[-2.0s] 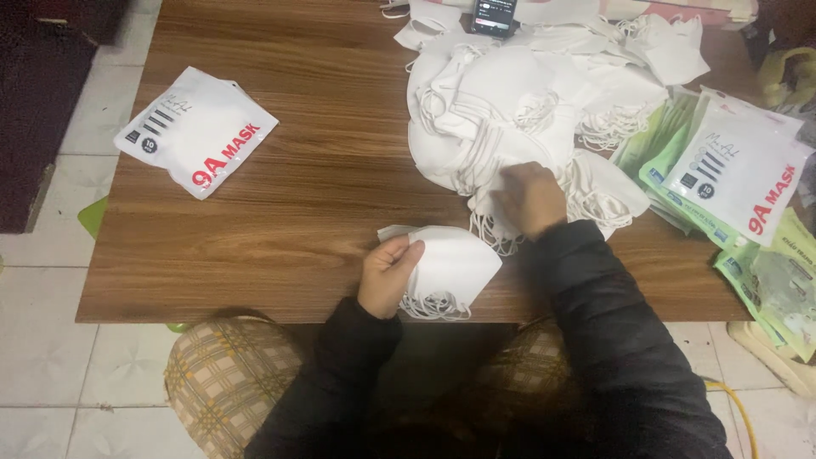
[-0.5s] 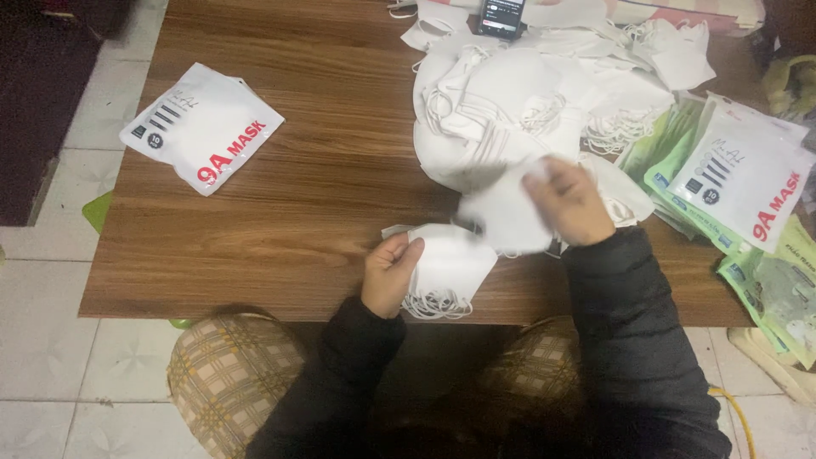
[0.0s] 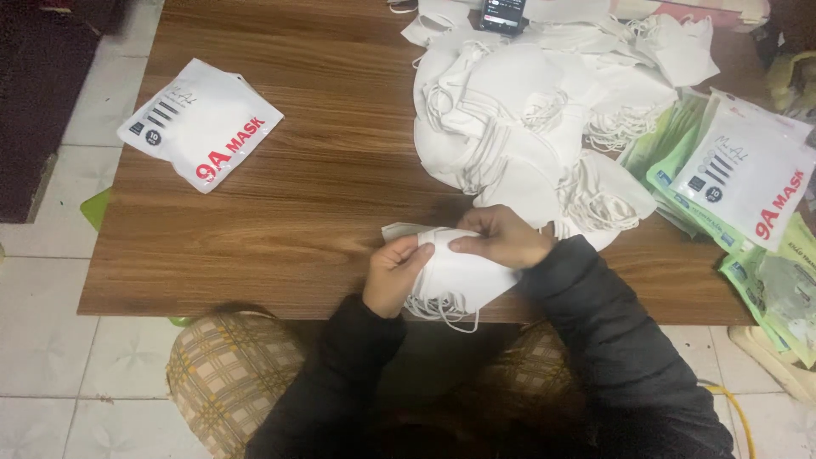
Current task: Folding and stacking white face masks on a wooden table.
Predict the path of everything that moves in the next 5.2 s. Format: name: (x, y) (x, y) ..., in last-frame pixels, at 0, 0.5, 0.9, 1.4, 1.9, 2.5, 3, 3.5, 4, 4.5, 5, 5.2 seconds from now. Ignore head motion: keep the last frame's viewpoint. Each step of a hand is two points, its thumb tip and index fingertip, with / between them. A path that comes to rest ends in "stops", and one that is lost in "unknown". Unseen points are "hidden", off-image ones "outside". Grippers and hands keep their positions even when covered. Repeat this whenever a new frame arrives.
stack of folded white masks: (449, 275) (453, 276) (455, 270) (457, 269) (458, 269) (450, 275) (456, 274) (458, 272) (457, 267) (457, 266) (456, 267) (453, 259)
white face mask: hidden hidden (514, 203) (511, 201) (512, 203) (479, 250) (467, 267) (465, 267) (461, 262) (461, 261) (460, 263) (459, 254)
white face mask: (398, 231) (398, 231) (398, 231) (398, 231) (398, 231) (398, 231) (398, 231) (398, 231) (398, 231) (398, 231) (398, 231) (417, 224)
right hand: (452, 245)/(455, 241) (446, 249)/(453, 248) (479, 194)/(482, 188) (521, 191)/(535, 167) (527, 179)/(531, 174) (470, 229)/(472, 222) (461, 239)/(461, 234) (454, 239)/(458, 235) (495, 192)/(503, 179) (514, 194)/(525, 169) (516, 190)/(527, 170) (505, 186)/(512, 177)

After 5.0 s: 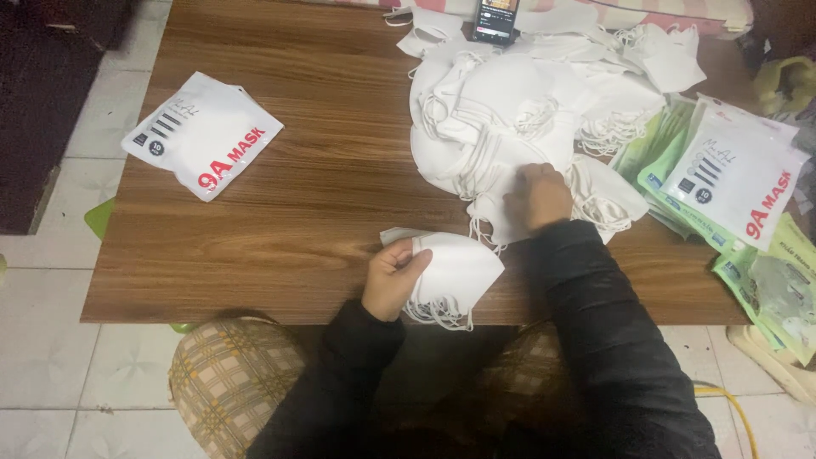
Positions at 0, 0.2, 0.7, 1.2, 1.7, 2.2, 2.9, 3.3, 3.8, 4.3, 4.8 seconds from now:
stack of folded white masks: (453, 272) (450, 264) (422, 249) (425, 249) (436, 249) stops
white face mask: (395, 235) (413, 228) (453, 214) (485, 203) (515, 201) (513, 200) (513, 200) hidden hidden hidden hidden
left hand: (431, 253)/(430, 242) (426, 244)/(424, 231) (381, 229)/(385, 220) (387, 229)/(392, 218) (404, 232)/(403, 220) (411, 232)/(408, 222) stops
right hand: (511, 196)/(521, 177) (499, 192)/(506, 183) (435, 244)/(443, 217) (475, 223)/(490, 184) (521, 201)/(528, 173) (522, 196)/(530, 170) (519, 200)/(531, 157) (522, 209)/(519, 186) (539, 211)/(534, 202) (525, 202)/(529, 181) (521, 188)/(528, 168)

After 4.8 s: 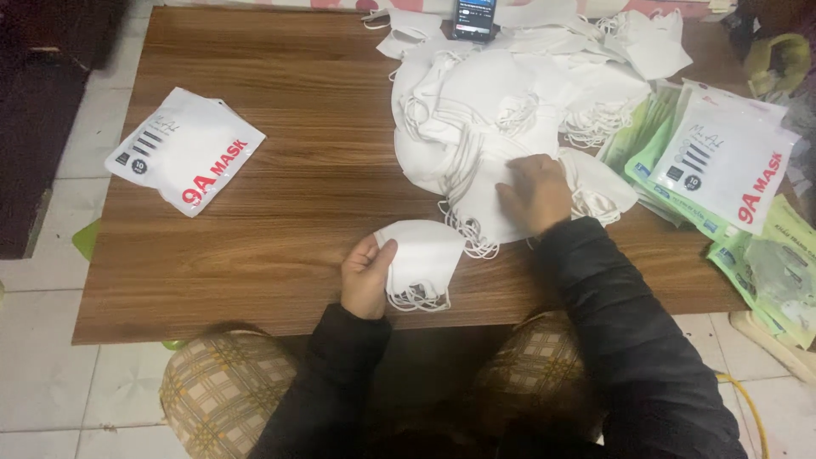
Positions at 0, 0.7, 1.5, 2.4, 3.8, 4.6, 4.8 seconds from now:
stack of folded white masks: (421, 256) (422, 258) (423, 258) (431, 270) (426, 255) (439, 274) (437, 264)
white face mask: (492, 204) (491, 204) (491, 205) (447, 270) (428, 253) (445, 274) (441, 261)
left hand: (396, 240)/(393, 231) (398, 241)/(394, 231) (399, 242)/(395, 232) (409, 247)/(404, 236) (418, 263)/(415, 237) (427, 269)/(432, 253) (420, 264)/(422, 241)
right hand: (503, 186)/(509, 166) (500, 189)/(505, 174) (503, 192)/(507, 189) (436, 241)/(438, 235) (432, 255)/(425, 239) (429, 257)/(431, 239) (459, 198)/(461, 189)

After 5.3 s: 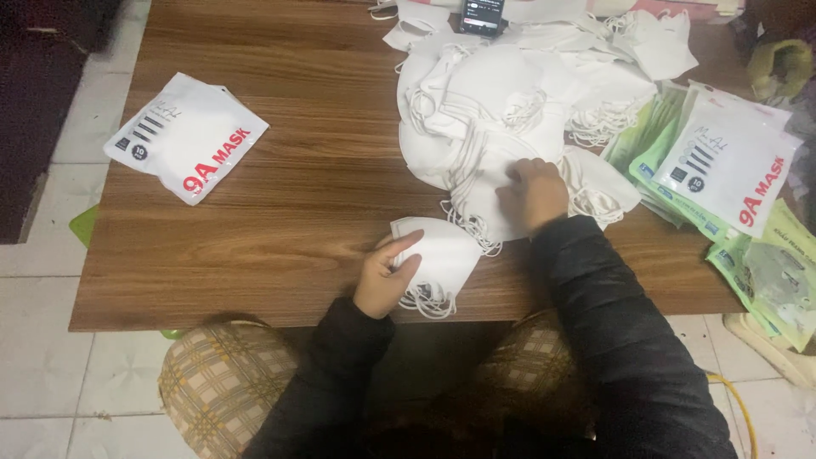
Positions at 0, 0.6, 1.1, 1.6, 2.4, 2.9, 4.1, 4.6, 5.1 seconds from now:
stack of folded white masks: (437, 256) (432, 254) (431, 253) (432, 254) (431, 244) (401, 190) (372, 158) (364, 184) (393, 190)
white face mask: (495, 201) (495, 199) (496, 197) (496, 197) (452, 234) (405, 185) (375, 153) (368, 181) hidden
white face mask: hidden hidden hidden hidden hidden (497, 189) (458, 179) (447, 191) (453, 222)
left hand: (420, 258)/(422, 232) (417, 256)/(417, 232) (416, 256)/(416, 231) (418, 256)/(418, 231) (433, 224)/(426, 216) (383, 172)/(380, 171) (354, 143)/(350, 131) (338, 171)/(337, 152) (383, 173)/(390, 171)
right hand: (505, 188)/(511, 173) (509, 182)/(510, 167) (505, 185)/(514, 174) (505, 190)/(512, 174) (449, 220)/(451, 205) (503, 180)/(510, 154) (474, 155)/(474, 151) (475, 157)/(475, 154) (476, 189)/(482, 176)

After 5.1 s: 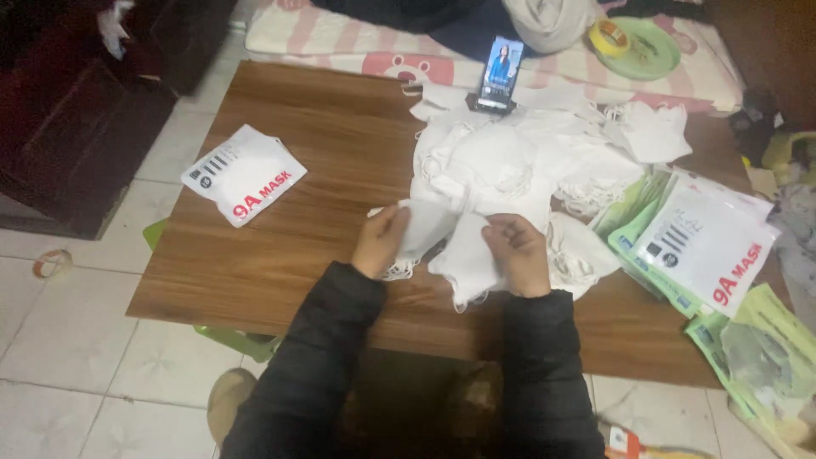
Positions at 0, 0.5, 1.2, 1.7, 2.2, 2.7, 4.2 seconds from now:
stack of folded white masks: (414, 227) (403, 211) stops
white face mask: (467, 258) (457, 254) (450, 260) (450, 260) (437, 244) stops
white face mask: hidden hidden hidden hidden (491, 229) (484, 236) (489, 246)
left hand: (406, 212)/(411, 209) (444, 231)/(452, 230) (441, 239)/(450, 234) (445, 240)/(453, 236) (420, 226)/(429, 223) stops
right hand: (486, 230)/(491, 219) (470, 234)/(474, 224) (459, 238)/(461, 230) (458, 237)/(460, 230) (504, 217)/(510, 205) (491, 217)/(497, 203) (495, 222)/(501, 209)

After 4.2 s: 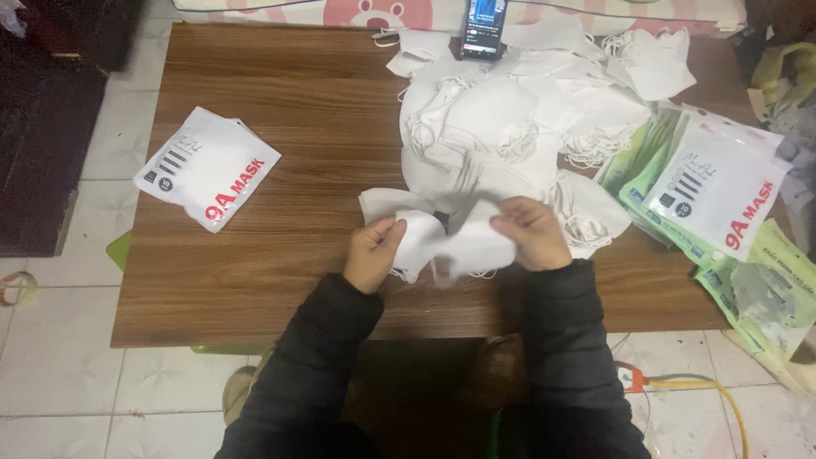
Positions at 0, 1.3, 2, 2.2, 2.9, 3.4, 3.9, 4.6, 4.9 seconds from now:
white face mask: (478, 245) (437, 261) (427, 252) (428, 252) (425, 248) (418, 241) hidden hidden hidden
white face mask: hidden hidden (473, 228) (473, 228) (475, 225) (484, 220) (444, 259) (442, 267) (438, 264)
left hand: (402, 221)/(411, 218) (424, 238)/(431, 229) (409, 228)/(417, 222) (409, 227)/(417, 222) (407, 223)/(413, 220) (399, 219)/(407, 213) (413, 232)/(421, 227) (420, 240)/(426, 231) (421, 237)/(426, 229)
right hand: (484, 219)/(491, 204) (434, 237)/(439, 227) (482, 213)/(494, 192) (483, 214)/(487, 202) (483, 219)/(493, 199) (502, 204)/(511, 196) (444, 237)/(448, 232) (431, 245)/(436, 239) (435, 237)/(436, 233)

